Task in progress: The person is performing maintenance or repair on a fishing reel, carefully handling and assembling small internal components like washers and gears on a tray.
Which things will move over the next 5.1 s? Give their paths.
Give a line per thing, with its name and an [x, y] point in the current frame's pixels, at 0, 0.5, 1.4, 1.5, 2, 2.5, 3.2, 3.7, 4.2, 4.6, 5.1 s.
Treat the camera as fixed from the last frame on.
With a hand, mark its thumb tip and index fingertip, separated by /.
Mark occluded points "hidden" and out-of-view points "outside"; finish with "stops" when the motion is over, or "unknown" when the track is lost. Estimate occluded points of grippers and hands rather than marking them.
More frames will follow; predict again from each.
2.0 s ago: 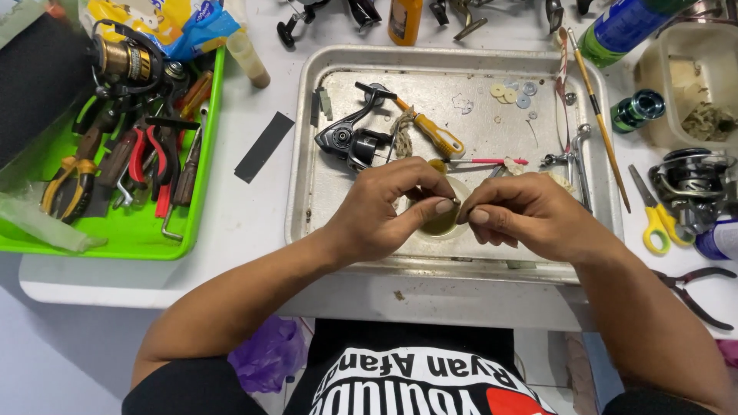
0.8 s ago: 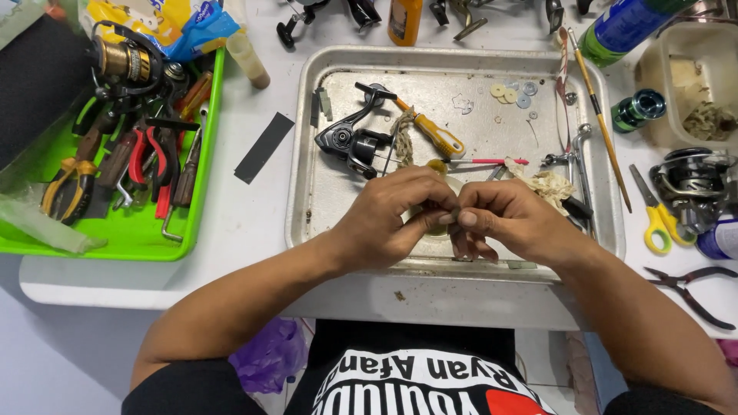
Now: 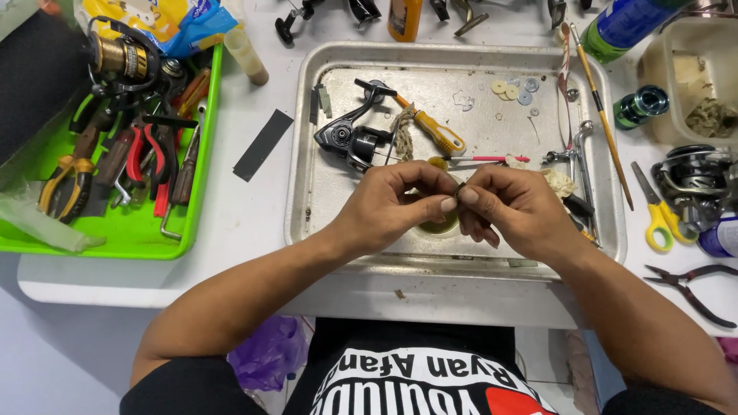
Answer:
small metal reel part: hidden hidden hidden hidden [451, 199] [453, 208] hidden hidden [456, 212] [455, 219] [460, 213]
small folded piece of sandpaper: [460, 189] [455, 195] [452, 197] [455, 197] [457, 201] [465, 205] hidden hidden [463, 213] [460, 218] [464, 214]
left hand: [453, 206]/[456, 192] [457, 212]/[457, 198] [453, 211]/[449, 201] [452, 211]/[449, 203] [445, 200]/[445, 193] [443, 208]/[448, 205] [446, 213]/[455, 210] [448, 211]/[457, 209] [448, 209]/[454, 204] [451, 219]/[455, 212] [450, 211]/[456, 219]
right hand: [463, 192]/[461, 213] [457, 197]/[459, 217] [456, 200]/[453, 214] [458, 203]/[453, 218] [466, 202]/[455, 210] [474, 213]/[474, 204] [459, 217]/[449, 224] [459, 219]/[452, 226] [470, 213]/[466, 225] [462, 220]/[456, 231] [470, 213]/[463, 229]

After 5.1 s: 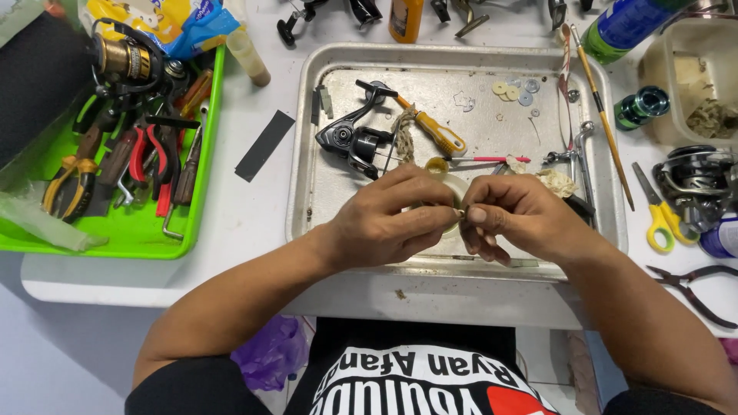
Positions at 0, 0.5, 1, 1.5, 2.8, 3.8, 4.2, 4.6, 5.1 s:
small metal reel part: [460, 213] [460, 210] [459, 206] hidden hidden hidden hidden hidden [455, 187]
small folded piece of sandpaper: [465, 214] [464, 210] [464, 205] hidden [454, 193] [451, 190] [449, 187] [455, 186] [477, 176]
left hand: [450, 212]/[456, 219] [458, 213]/[463, 203] [453, 204]/[462, 194] [457, 205]/[466, 195] [450, 200]/[451, 190] [456, 203]/[454, 192] [458, 205]/[458, 196] [453, 200]/[454, 191] [450, 192]/[451, 186]
right hand: [470, 213]/[463, 229] [463, 210]/[460, 220] [473, 205]/[463, 214] [465, 211]/[476, 214] [462, 195]/[461, 198] [457, 188]/[464, 190] [458, 190]/[466, 195] [460, 189]/[466, 193] [484, 176]/[481, 172]

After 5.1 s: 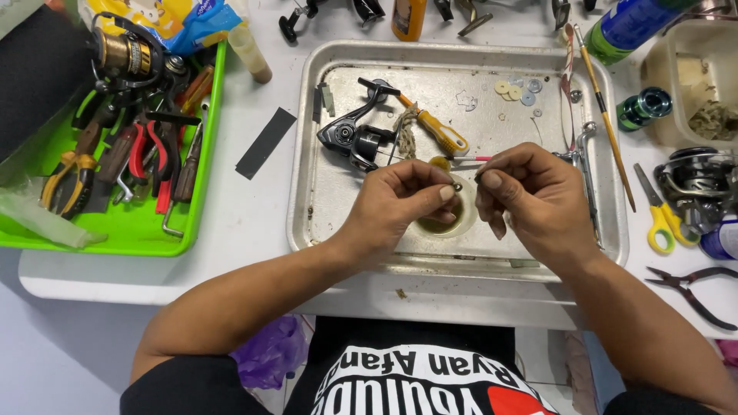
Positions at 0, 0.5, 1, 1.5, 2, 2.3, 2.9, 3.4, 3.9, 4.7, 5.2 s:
small folded piece of sandpaper: [480, 176] [466, 183] [457, 176] [460, 181] [459, 184] [456, 181] [452, 181] [457, 187] [458, 186] [455, 183] [467, 176]
right hand: [487, 176]/[484, 173] [475, 185]/[476, 177] [462, 188]/[461, 185] [467, 188]/[464, 184] [462, 192]/[460, 192] [461, 188]/[459, 194] [460, 186]/[458, 197] [460, 191]/[458, 196] [461, 192]/[457, 199] [459, 191]/[457, 200] [470, 185]/[469, 187]

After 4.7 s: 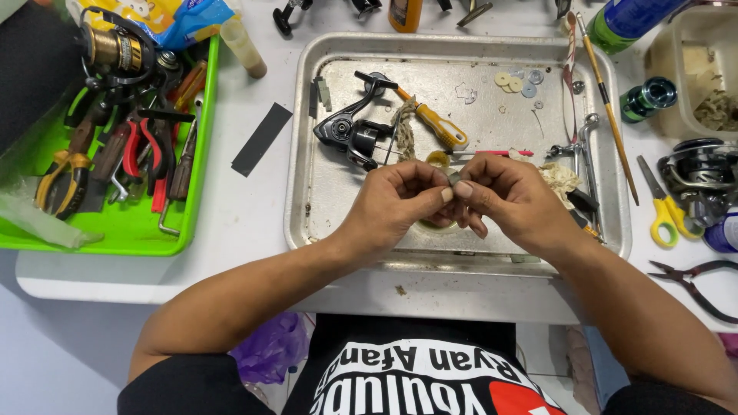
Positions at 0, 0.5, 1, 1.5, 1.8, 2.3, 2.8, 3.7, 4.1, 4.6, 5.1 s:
small metal reel part: hidden [451, 180] [451, 181] [451, 183] [451, 184] [452, 184] [453, 188] [455, 196] [460, 210] stops
small folded piece of sandpaper: [454, 179] [466, 171] [458, 182] [456, 189] [475, 174] [465, 178] [453, 185] [467, 198] [463, 206] stops
left hand: [453, 193]/[451, 188] [445, 181]/[445, 179] [456, 195]/[451, 189] [452, 190]/[449, 187] [447, 183]/[444, 182] [448, 185]/[443, 183] [455, 200]/[452, 195] [452, 202]/[451, 193] [453, 214]/[457, 207] [449, 210]/[457, 202] [450, 211]/[452, 177]
right hand: [458, 187]/[456, 196] [469, 180]/[468, 183] [459, 189]/[459, 202] [459, 195]/[455, 199] [477, 182]/[476, 184] [469, 184]/[464, 183] [459, 190]/[460, 186] [473, 198]/[466, 204] [467, 209]/[463, 217] stops

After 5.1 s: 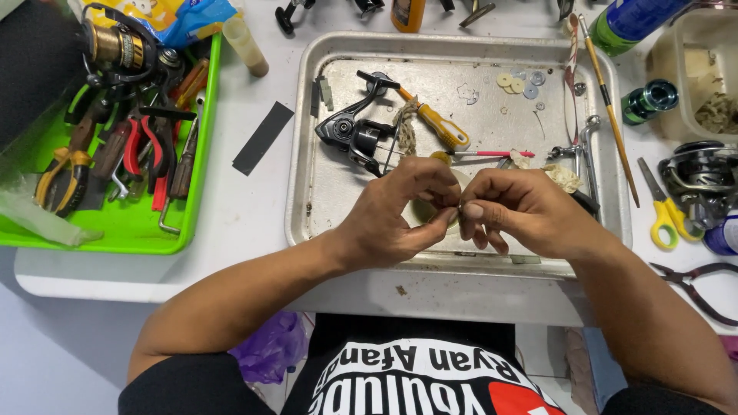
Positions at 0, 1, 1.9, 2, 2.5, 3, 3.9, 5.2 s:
small folded piece of sandpaper: [462, 207] [457, 213] [471, 208] [469, 207] [461, 211] [457, 218] [457, 235] [456, 241]
left hand: [451, 210]/[453, 176] [455, 220]/[451, 178] [459, 210]/[462, 203] [459, 209]/[460, 201] [457, 216]/[462, 210] [462, 220]/[461, 212] [465, 231]/[465, 225] [463, 230]/[466, 227]
right hand: [465, 209]/[461, 219] [467, 216]/[467, 217] [479, 207]/[467, 209] [478, 207]/[471, 214] [466, 207]/[476, 206] [465, 216]/[483, 203] [461, 236]/[482, 206] [460, 246]/[475, 205]

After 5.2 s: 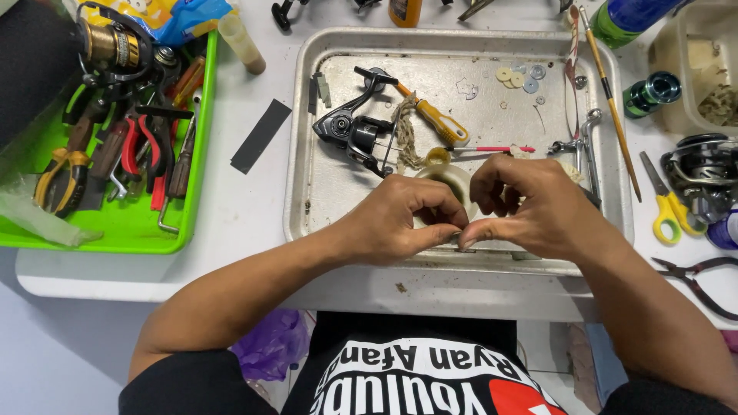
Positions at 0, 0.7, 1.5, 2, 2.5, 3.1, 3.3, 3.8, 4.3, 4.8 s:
small folded piece of sandpaper: [455, 239] [457, 239] [456, 238] [456, 238] [454, 238] [454, 236] [453, 236] [451, 236] [467, 213] [482, 190]
left hand: [463, 227]/[465, 224] [463, 231]/[463, 225] [463, 230]/[462, 225] [463, 230]/[462, 226] [463, 229]/[462, 225] [462, 228]/[463, 224] [464, 229]/[461, 223] [463, 228]/[463, 222] [462, 221]/[464, 214] [458, 204]/[461, 195]
right hand: [459, 243]/[475, 201] [463, 237]/[478, 194] [462, 238]/[479, 191] [456, 247]/[469, 197] [454, 249]/[467, 196] [458, 245]/[472, 193] [454, 246]/[469, 192] [451, 246]/[467, 196] [450, 226]/[472, 207] [485, 181]/[497, 190]

